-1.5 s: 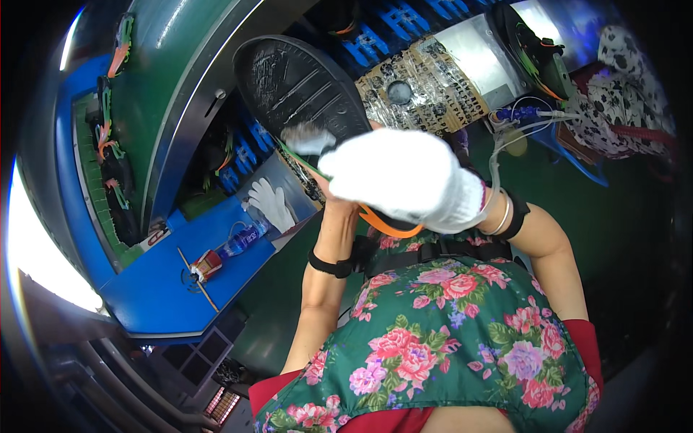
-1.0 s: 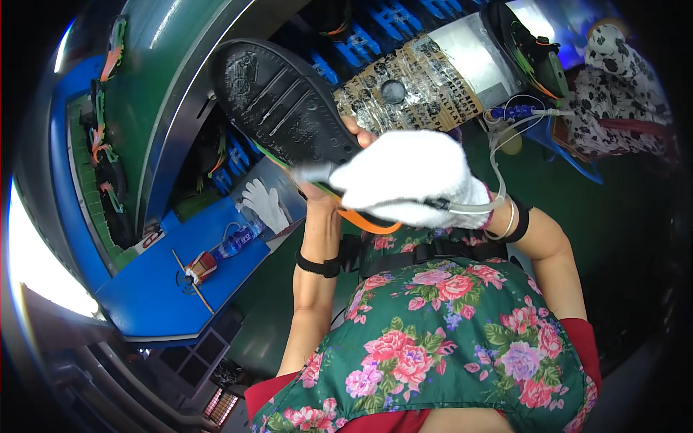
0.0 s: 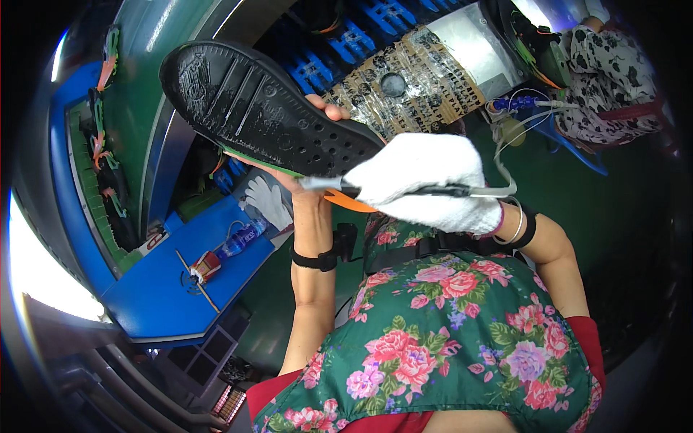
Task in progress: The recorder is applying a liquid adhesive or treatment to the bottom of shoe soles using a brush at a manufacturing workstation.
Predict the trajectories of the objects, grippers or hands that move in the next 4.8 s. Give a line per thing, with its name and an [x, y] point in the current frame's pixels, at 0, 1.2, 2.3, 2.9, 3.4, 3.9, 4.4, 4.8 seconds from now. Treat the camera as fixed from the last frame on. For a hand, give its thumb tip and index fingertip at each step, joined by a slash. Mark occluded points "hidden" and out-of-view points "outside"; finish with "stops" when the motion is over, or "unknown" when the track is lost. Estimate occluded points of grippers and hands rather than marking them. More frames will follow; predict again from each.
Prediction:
black shoe sole with orange and green rim: [273, 121] [241, 114] [241, 102] [246, 92] [254, 83] [264, 83] [324, 86] [360, 91]
glue brush with feed tube: [334, 183] [352, 177] [325, 195] [358, 167] [352, 181] [370, 173] [370, 179] [367, 199]
left hand: [223, 164]/[304, 98] [219, 144]/[282, 91] [216, 143]/[286, 78] [220, 141]/[298, 75] [227, 128]/[305, 69] [214, 118]/[312, 66] [225, 87]/[348, 46] [273, 65]/[374, 60]
right hand: [374, 207]/[358, 190] [388, 211]/[375, 204] [370, 241]/[349, 231] [398, 209]/[385, 200] [392, 222]/[378, 213] [407, 195]/[397, 186] [402, 219]/[384, 212] [410, 216]/[397, 215]

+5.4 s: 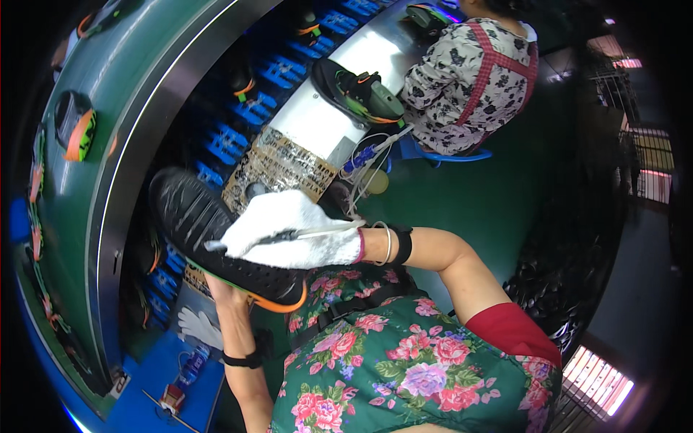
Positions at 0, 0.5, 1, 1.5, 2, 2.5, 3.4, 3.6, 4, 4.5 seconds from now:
black shoe sole with orange and green rim: [222, 244] [230, 254] [243, 234] [245, 229] [238, 237] [248, 235] [234, 218] [221, 219] [191, 228] hidden
glue brush with feed tube: [222, 246] [237, 260] [247, 241] [244, 234] [232, 240] [189, 204] [200, 252] [184, 223] [189, 250] [184, 264]
left hand: [201, 255]/[218, 232] [211, 268]/[234, 250] [201, 272]/[228, 249] [209, 255]/[249, 218] [205, 258]/[236, 224] [222, 263]/[251, 224] [218, 251]/[245, 214] [205, 250]/[235, 212] [181, 261]/[216, 205] unknown
right hand: [246, 259]/[235, 252] [266, 279]/[248, 272] [280, 263]/[265, 251] [280, 248]/[264, 237] [271, 251]/[256, 241] [246, 245]/[213, 237] [253, 268]/[226, 269] [236, 254]/[206, 250] [225, 277]/[204, 275] [228, 271]/[215, 262]

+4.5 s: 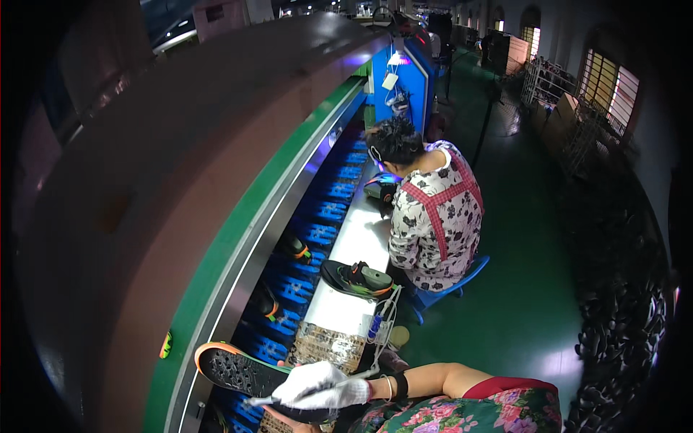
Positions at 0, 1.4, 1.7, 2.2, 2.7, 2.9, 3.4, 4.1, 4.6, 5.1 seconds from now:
black shoe sole with orange and green rim: hidden hidden hidden [265, 401] [268, 405] [262, 407] [252, 405] [239, 398] stops
glue brush with feed tube: [265, 402] [270, 382] [268, 385] [266, 397] [278, 423] [273, 413] [281, 428] [273, 423] [276, 409] [291, 432]
right hand: [295, 405]/[286, 400] [298, 391]/[286, 382] [298, 388]/[285, 380] [300, 405]/[287, 399] [304, 420]/[293, 417] [309, 424]/[295, 424] [310, 426]/[292, 423] [308, 429]/[291, 430] [308, 424]/[291, 420] [321, 431]/[307, 430]

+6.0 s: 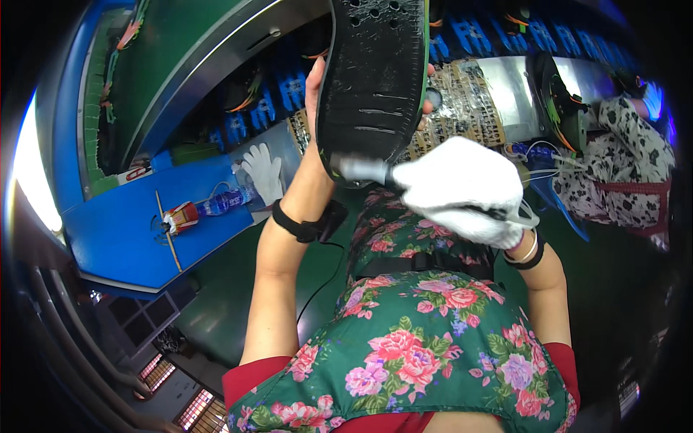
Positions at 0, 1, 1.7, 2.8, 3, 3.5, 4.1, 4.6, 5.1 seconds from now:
black shoe sole with orange and green rim: [376, 70] [399, 63] [177, 127] hidden hidden hidden hidden hidden hidden
glue brush with feed tube: [379, 172] [371, 189] [457, 98] [471, 114] [469, 109] [416, 80] [446, 50] [502, 49] [474, 91]
black shoe sole with orange and green rim: outside outside outside [234, 30] [295, 61] [400, 109] [428, 129] [477, 123] [482, 134]
left hand: [308, 54]/[405, 43] [331, 56]/[387, 55] [143, 185]/[206, 90] [246, 91]/[230, 83] [315, 94]/[296, 69] [379, 143]/[409, 101] [351, 113]/[426, 102] [401, 102]/[484, 113] [403, 117]/[484, 116]
right hand: [413, 211]/[403, 195] [416, 193]/[408, 183] [495, 120]/[493, 98] [503, 126]/[492, 109] [501, 120]/[488, 99] [469, 127]/[453, 93] [467, 115]/[465, 84] [499, 115]/[499, 88] [499, 149]/[497, 121]

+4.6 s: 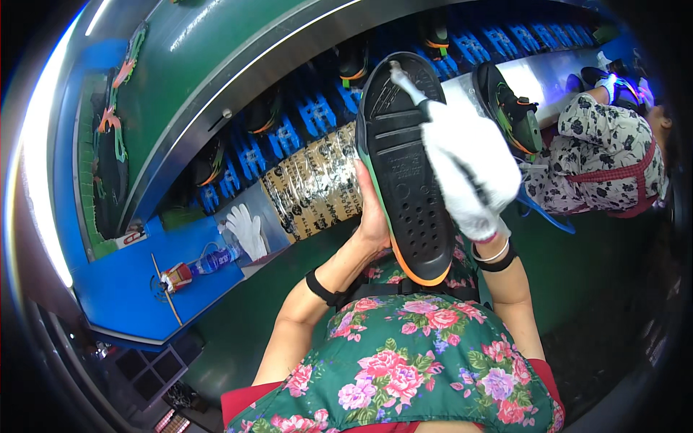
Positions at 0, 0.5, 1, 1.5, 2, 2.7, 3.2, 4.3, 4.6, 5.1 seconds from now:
glue brush with feed tube: [415, 94] [395, 142] [374, 167] [398, 138] [381, 179] [341, 184] [356, 215] [382, 159] [388, 155] [387, 166]
black shoe sole with orange and green rim: [406, 168] [417, 174] [386, 181] [396, 153] [370, 168] [346, 176] [354, 175] [368, 138] [385, 134] [380, 145]
left hand: [342, 160]/[422, 151] [348, 171]/[425, 152] [332, 184]/[381, 157] [324, 172]/[384, 147] [326, 167]/[371, 132] [307, 177]/[364, 142] [299, 189]/[380, 162] [277, 167]/[354, 128] [294, 164]/[350, 124] [290, 170]/[381, 135]
right hand: [422, 157]/[416, 133] [429, 187]/[417, 165] [412, 197]/[398, 175] [427, 191]/[411, 172] [409, 186]/[403, 181] [384, 223]/[370, 216] [396, 238]/[386, 229] [412, 208]/[402, 189] [415, 205]/[408, 181] [407, 216]/[398, 197]

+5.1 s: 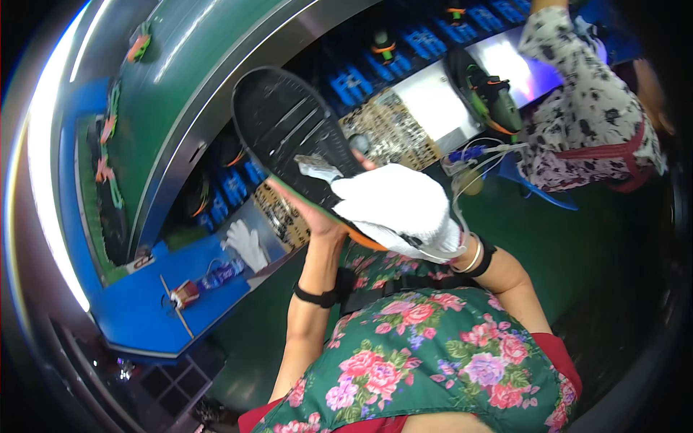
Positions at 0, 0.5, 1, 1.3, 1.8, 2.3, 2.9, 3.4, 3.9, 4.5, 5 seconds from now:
glue brush with feed tube: [329, 173] [337, 208] [347, 181] [340, 196] [348, 195] [345, 213] [347, 214] [350, 210] [351, 212] [359, 216] [343, 216]
black shoe sole with orange and green rim: [309, 157] [318, 162] [321, 155] [306, 156] [291, 152] [292, 149] [295, 150] [278, 150] [272, 148] [272, 146] [278, 143]
left hand: [259, 188]/[336, 141] [267, 183]/[353, 154] [263, 186]/[351, 144] [254, 186]/[345, 142] [244, 184]/[335, 139] [237, 182]/[331, 140] [235, 179]/[326, 139] [224, 187]/[312, 133] [222, 195]/[306, 129] [216, 196]/[307, 128] [223, 185]/[309, 123]
right hand: [359, 217]/[341, 201] [373, 220]/[360, 208] [379, 210]/[371, 201] [375, 218]/[367, 207] [381, 220]/[374, 213] [378, 226]/[374, 219] [381, 228]/[374, 217] [379, 226]/[371, 216] [382, 230]/[381, 225] [388, 239]/[382, 228] [372, 252]/[361, 242]

